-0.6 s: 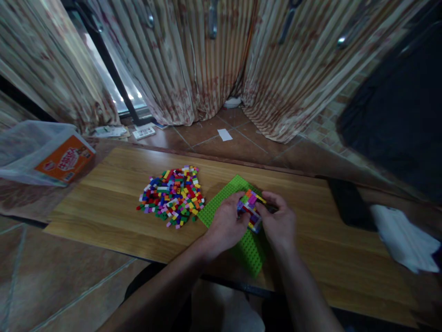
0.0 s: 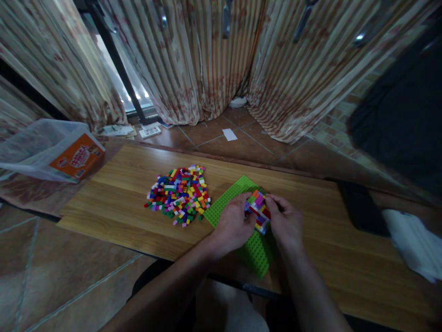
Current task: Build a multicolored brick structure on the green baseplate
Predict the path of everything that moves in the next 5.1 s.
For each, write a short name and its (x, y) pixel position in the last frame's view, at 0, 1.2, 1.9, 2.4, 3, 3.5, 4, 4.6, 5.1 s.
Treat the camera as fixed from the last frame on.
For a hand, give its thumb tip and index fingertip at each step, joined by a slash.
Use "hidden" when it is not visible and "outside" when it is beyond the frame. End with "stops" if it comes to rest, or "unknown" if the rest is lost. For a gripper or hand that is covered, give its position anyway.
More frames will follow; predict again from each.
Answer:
small green brick: hidden hidden hidden (214, 182) (249, 198) (250, 199) (243, 203) (234, 207) (220, 204)
small red and yellow brick piece: hidden hidden hidden (210, 177) (254, 200) (254, 203) (249, 203) (241, 200) (227, 198)
left hand: (253, 215)/(256, 196) (182, 181)/(188, 179) (186, 184)/(187, 178) (209, 185)/(214, 179) (251, 203)/(251, 199) (256, 207)/(253, 203) (251, 204)/(250, 204) (242, 199)/(242, 203) (226, 196)/(227, 198)
right hand: (267, 197)/(264, 197) (273, 198)/(268, 199) (268, 202)/(267, 200) (276, 199)/(272, 195) (250, 208)/(253, 197) (250, 210)/(251, 201) (247, 210)/(248, 200) (240, 203)/(241, 196) (227, 201)/(229, 195)

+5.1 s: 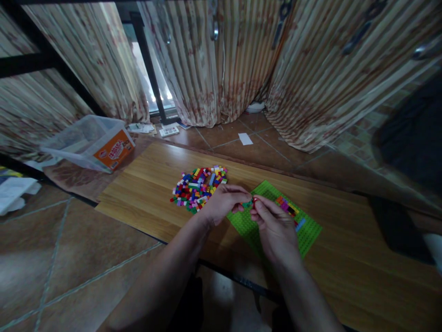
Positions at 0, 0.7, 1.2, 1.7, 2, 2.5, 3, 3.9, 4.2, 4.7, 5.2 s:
small orange brick: hidden hidden hidden (236, 198) (230, 193) (221, 185) (224, 191) (272, 208) (311, 211) (290, 212) (285, 207)
small green brick: (247, 205) hidden hidden (242, 195) (242, 198) (230, 199) hidden hidden hidden hidden hidden
small red and yellow brick piece: (255, 200) (241, 197) hidden hidden hidden hidden hidden hidden hidden hidden hidden
left hand: (254, 198)/(253, 200) (218, 195)/(222, 198) (222, 196)/(228, 195) (242, 199)/(246, 197) (244, 199)/(246, 199) (225, 184)/(228, 180) (228, 192)/(231, 188) (269, 215)/(272, 208) (259, 205)/(265, 201) (267, 207)/(271, 207) (267, 208)/(272, 209)
right hand: (255, 203)/(256, 197) (242, 188)/(240, 184) (238, 192)/(236, 184) (240, 199)/(241, 195) (242, 200)/(242, 195) (231, 203)/(228, 199) (235, 203)/(232, 192) (273, 213)/(269, 208) (310, 214)/(308, 211) (290, 214)/(288, 210) (286, 212)/(295, 201)

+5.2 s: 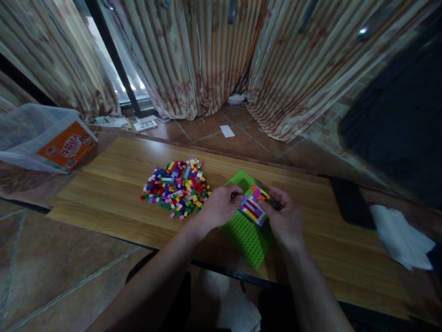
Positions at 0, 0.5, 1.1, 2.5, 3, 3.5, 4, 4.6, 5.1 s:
green baseplate with multicolored brick structure: (248, 216) (248, 216) (247, 216) (255, 223) (241, 220) (235, 221) stops
small orange brick: (257, 195) (242, 197) stops
left hand: (240, 197)/(246, 198) (241, 197)/(246, 199) (240, 198)/(247, 199) (250, 222)/(248, 219) (192, 192)/(203, 190) (195, 189)/(202, 191) (194, 193)/(203, 191) (205, 182)/(206, 187) (243, 197)/(248, 189)
right hand: (259, 199)/(267, 188) (257, 201)/(268, 187) (262, 191)/(262, 190) (266, 193)/(266, 196) (256, 191)/(254, 194) (252, 192)/(250, 193) (259, 193)/(256, 193) (261, 192)/(258, 190) (249, 202)/(240, 191)

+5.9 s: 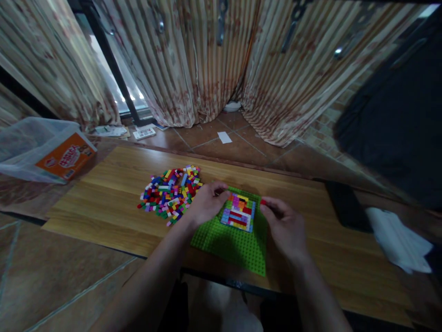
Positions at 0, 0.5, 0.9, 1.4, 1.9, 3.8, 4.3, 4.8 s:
small red brick: (263, 202) (255, 202) (250, 203) (247, 202) (243, 205) hidden hidden hidden
left hand: (228, 194)/(231, 192) (232, 198)/(234, 197) (232, 200)/(234, 196) (233, 200)/(235, 199) (233, 200)/(235, 200) (240, 202)/(242, 202) (244, 205)/(244, 206) (198, 173)/(205, 172)
right hand: (262, 205)/(260, 200) (254, 205)/(251, 199) (249, 205)/(247, 201) stops

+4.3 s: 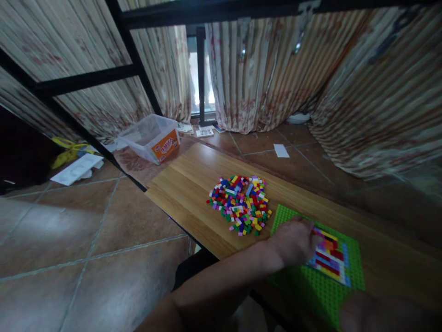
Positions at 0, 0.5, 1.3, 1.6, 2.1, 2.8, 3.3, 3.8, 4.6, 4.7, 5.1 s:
long red brick: hidden hidden (241, 180) (241, 181) (270, 189) (350, 237) (366, 241) (350, 251) (327, 236) (327, 238) (323, 236)
small magenta brick: hidden hidden hidden hidden hidden hidden (372, 237) (355, 236) (332, 220) (331, 221) (327, 219)
small dark blue brick: hidden hidden hidden hidden hidden (355, 247) (368, 233) (367, 240) (366, 249) (358, 247) (343, 239)
left hand: (323, 239)/(319, 239) (276, 187)/(281, 187) (213, 160)/(214, 157) (215, 161)/(215, 159) (233, 165)/(231, 163) (368, 259)/(362, 248) (366, 238)/(370, 229) (363, 244)/(352, 245) (336, 226)/(329, 230) (335, 227)/(329, 231) (331, 225)/(324, 228)

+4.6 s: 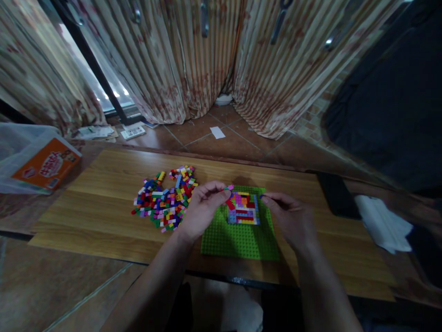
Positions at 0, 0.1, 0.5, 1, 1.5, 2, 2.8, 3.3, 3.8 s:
small magenta brick: (231, 188) (230, 189) (230, 188) (229, 190) (234, 196) (234, 196) (235, 197) stops
small dark blue brick: (262, 197) (259, 198) (253, 196) (251, 195) (252, 195) (252, 196) hidden hidden hidden
left hand: (233, 192)/(231, 197) (233, 193)/(231, 198) (233, 192)/(230, 196) (233, 194)/(231, 198) (237, 200)/(234, 206) (237, 200)/(235, 207) (237, 199)/(235, 206) (237, 200)/(235, 207) (240, 200)/(240, 204)
right hand: (263, 197)/(262, 196) (260, 199)/(259, 198) (255, 195)/(252, 195) (254, 194)/(250, 195) (254, 195)/(250, 195) (254, 193)/(250, 195) (250, 191)/(247, 193) (250, 191)/(247, 194) (243, 198)/(237, 197)

